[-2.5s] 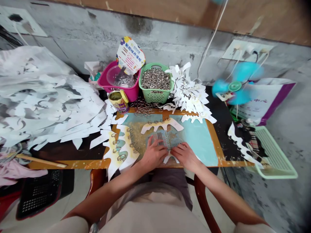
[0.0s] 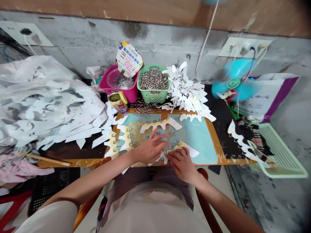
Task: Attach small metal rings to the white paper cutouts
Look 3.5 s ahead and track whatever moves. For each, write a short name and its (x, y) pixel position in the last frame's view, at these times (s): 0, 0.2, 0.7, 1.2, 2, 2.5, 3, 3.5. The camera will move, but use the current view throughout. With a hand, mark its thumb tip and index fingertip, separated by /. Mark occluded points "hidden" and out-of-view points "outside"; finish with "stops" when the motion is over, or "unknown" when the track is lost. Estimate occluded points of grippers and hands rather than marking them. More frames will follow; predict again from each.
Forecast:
left hand: (160, 150)/(170, 146) (166, 151)/(172, 153) (164, 155)/(167, 157) (163, 159)/(166, 158) (162, 156)/(166, 147) (165, 155)/(168, 145) (164, 156)/(166, 153) (164, 154)/(167, 157)
right hand: (172, 163)/(165, 156) (172, 164)/(165, 155) (172, 160)/(166, 153) (171, 156)/(163, 151) (169, 156)/(167, 156) (170, 156)/(168, 157) stops

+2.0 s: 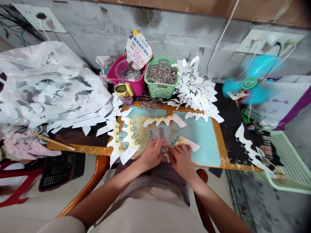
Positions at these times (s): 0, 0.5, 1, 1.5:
left hand: (163, 151)/(167, 143) (166, 151)/(169, 142) (164, 152)/(167, 149) (165, 150)/(167, 154)

